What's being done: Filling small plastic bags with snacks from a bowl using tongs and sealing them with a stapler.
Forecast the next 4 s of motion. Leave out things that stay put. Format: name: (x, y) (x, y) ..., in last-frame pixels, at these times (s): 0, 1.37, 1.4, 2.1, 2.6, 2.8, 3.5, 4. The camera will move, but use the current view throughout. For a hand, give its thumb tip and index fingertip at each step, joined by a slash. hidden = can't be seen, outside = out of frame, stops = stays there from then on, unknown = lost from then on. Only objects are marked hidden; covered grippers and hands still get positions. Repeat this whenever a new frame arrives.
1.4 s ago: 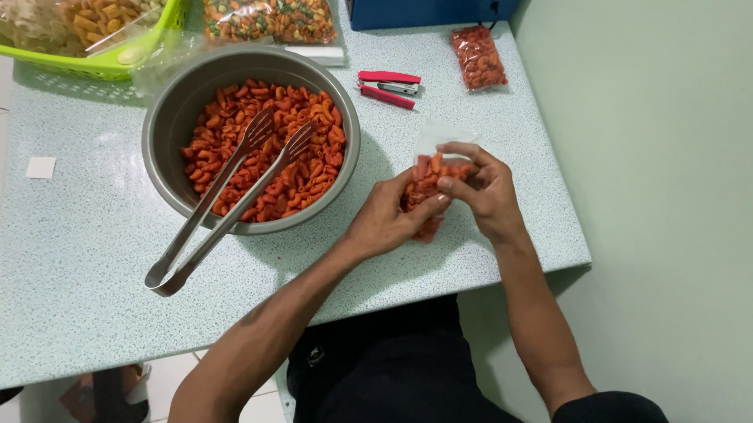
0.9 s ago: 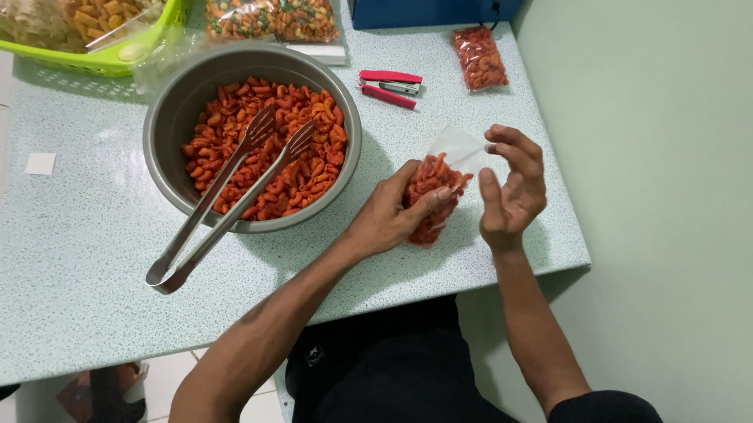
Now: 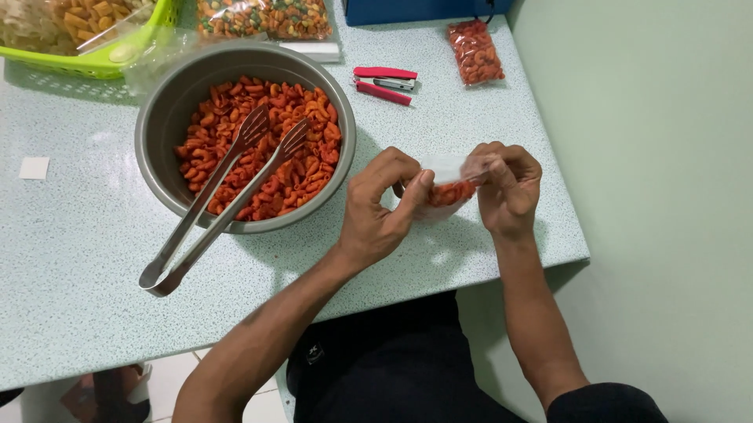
small clear bag of red snacks: (446, 192) (448, 196) (448, 196) (446, 190) (444, 188) (442, 186) (431, 179) (427, 177)
left hand: (427, 174)/(429, 188) (435, 187)/(445, 168) (438, 190)/(445, 167) (448, 202)/(438, 171) (439, 216)/(427, 171) (435, 205)/(426, 174) (438, 186)/(429, 162) (434, 178)/(425, 171)
right hand: (496, 160)/(487, 160) (491, 166)/(480, 159) (492, 165)/(481, 159) (451, 209)/(456, 165) (449, 199)/(456, 167) (444, 190)/(446, 160) (438, 176)/(441, 157) (440, 165)/(437, 159)

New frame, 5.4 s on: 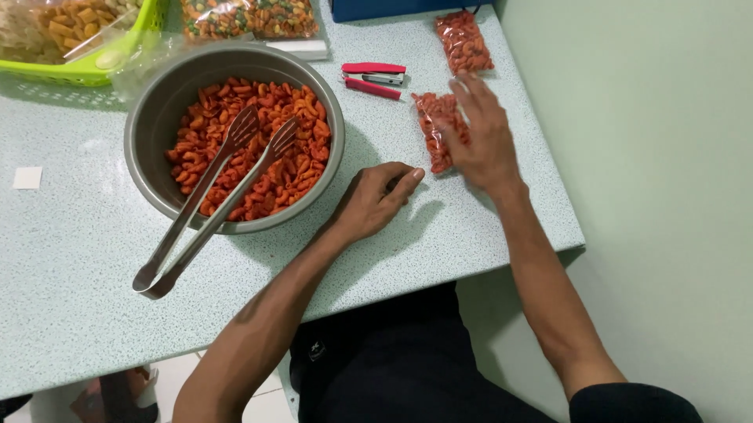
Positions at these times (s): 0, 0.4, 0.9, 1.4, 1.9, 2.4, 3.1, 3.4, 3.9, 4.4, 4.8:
small clear bag of red snacks: (441, 132) (435, 131) (438, 141) (433, 151) (427, 153) (459, 144) (452, 152) (452, 156) (445, 164) (438, 173) (437, 175)
pink-red stapler: (373, 78) (373, 78) (373, 78) (384, 83) (401, 70) (413, 75) (409, 73) (415, 81) (405, 87) (420, 95) (417, 94)
left hand: (419, 176)/(415, 194) (417, 176)/(418, 185) (413, 119)/(413, 96) (393, 96)/(370, 73) (409, 80)/(394, 56) (417, 84)/(412, 61) (414, 66)/(416, 59) (419, 74)/(422, 65) (418, 80)/(411, 77) (433, 84)/(428, 86) (435, 90)/(423, 86)
right hand: (439, 121)/(448, 88) (417, 135)/(428, 98) (423, 140)/(431, 104) (417, 136)/(431, 118) (410, 148)/(430, 99) (452, 134)/(456, 99) (445, 124)/(445, 112) (445, 130)/(444, 113) (431, 132)/(431, 115) (424, 145)/(429, 102) (424, 144)/(427, 105)

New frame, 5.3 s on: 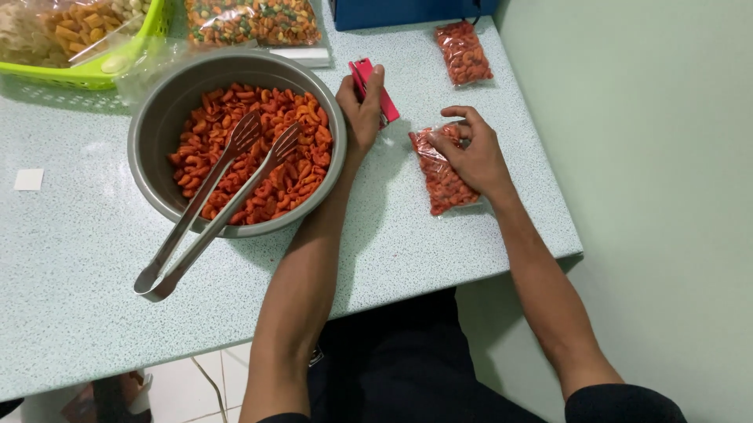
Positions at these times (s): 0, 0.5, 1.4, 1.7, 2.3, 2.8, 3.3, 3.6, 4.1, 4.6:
small clear bag of red snacks: (445, 169) (446, 168) (417, 74) (421, 52) (430, 54) stops
pink-red stapler: (374, 92) (379, 93) (373, 92) (374, 94) (376, 95) (392, 128) (379, 139) (371, 146) (386, 140) (363, 108)
left hand: (376, 69)/(373, 88) (384, 73)/(377, 93) (375, 70)/(370, 91) (378, 72)/(373, 88) (382, 72)/(379, 89) (410, 135)/(390, 130) (387, 180)/(382, 155) (398, 177)/(423, 160) (418, 163)/(423, 158) (422, 173)/(424, 178)
right hand: (430, 135)/(441, 117) (454, 115)/(467, 91) (387, 104)/(415, 46) (394, 100)/(413, 49) (401, 101)/(399, 73) (421, 97)/(416, 115) (397, 124)/(393, 136) (391, 119)/(377, 119) (403, 171)/(384, 133) (376, 111)/(371, 104)

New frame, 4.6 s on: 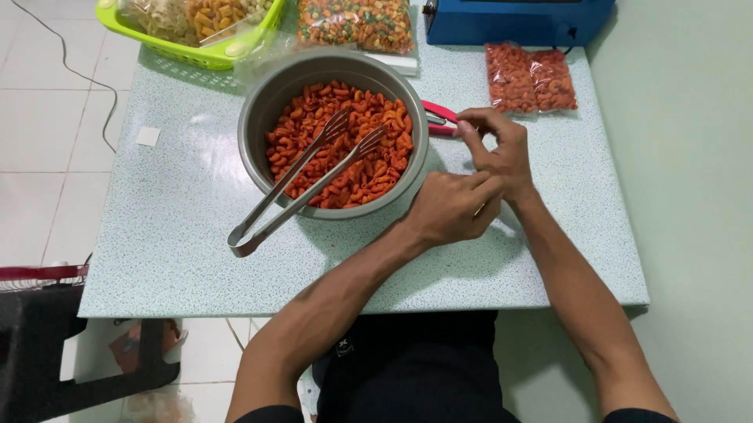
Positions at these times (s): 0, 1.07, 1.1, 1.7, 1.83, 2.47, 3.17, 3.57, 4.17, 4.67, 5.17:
small empty clear plastic bag: hidden hidden hidden hidden hidden (302, 35) (331, 30) (486, 123) (501, 166) (500, 144) (511, 115)
pack of clear plastic bags: (264, 55) hidden hidden (284, 45) (315, 39) (323, 31) (342, 44) stops
left hand: (495, 190)/(495, 195) (320, 27)/(319, 19) (312, 25)/(310, 12) (275, 50)/(283, 49) (279, 57)/(279, 54) (282, 43)/(276, 35) outside/(323, 1) (477, 181)/(502, 156) (495, 141)/(502, 145) (510, 179)/(493, 150) (479, 160)/(473, 159)
right hand: (457, 124)/(453, 117) (400, 193)/(393, 146) (398, 190)/(392, 146) (409, 191)/(402, 145) (408, 191)/(402, 144) (409, 192)/(404, 144) (439, 169)/(438, 132) (547, 124)/(476, 112) (503, 135)/(505, 120) (528, 111)/(522, 109) (570, 89)/(566, 92)

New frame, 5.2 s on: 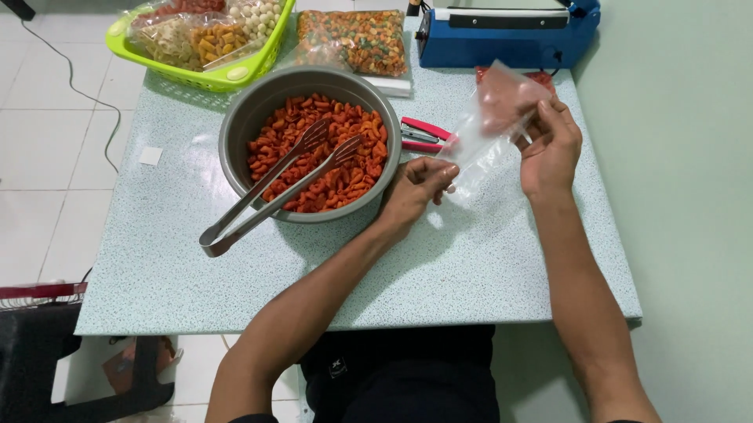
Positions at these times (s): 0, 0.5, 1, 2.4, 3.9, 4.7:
small empty clear plastic bag: (488, 127) (480, 146) (458, 151) (448, 141) (446, 146) (429, 144)
left hand: (456, 171)/(453, 171) (454, 167)/(443, 176) (456, 169)/(456, 168) (439, 167)/(440, 164) (446, 171)/(442, 178) (440, 162)/(442, 166)
right hand: (545, 101)/(542, 104) (527, 103)/(542, 100) (448, 185)/(458, 183) (454, 172)/(459, 163) (461, 179)/(458, 171) (454, 172)/(455, 166)

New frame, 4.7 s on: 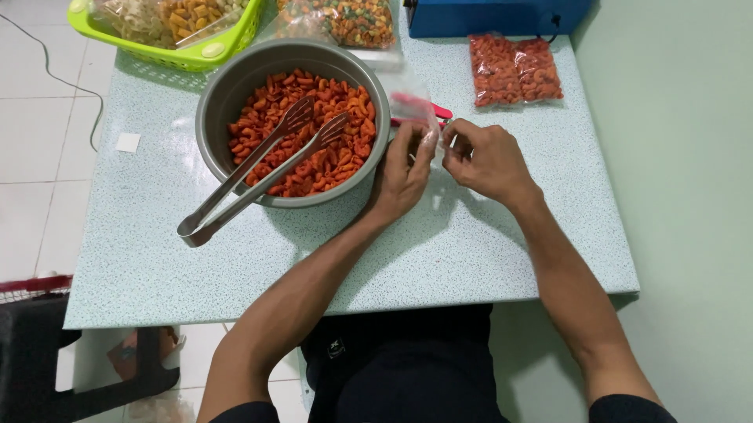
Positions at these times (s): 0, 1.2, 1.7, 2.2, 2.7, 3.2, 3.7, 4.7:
small empty clear plastic bag: (420, 120) (441, 128) (443, 130) (445, 140) (450, 143) (463, 119) (448, 141) (439, 137)
right hand: (446, 148)/(447, 143) (445, 148)/(446, 144) (456, 129)/(456, 121) (460, 125)/(452, 132) (450, 161)/(457, 129) (475, 116)/(484, 117) (467, 120)/(475, 135) (463, 132)/(459, 130)

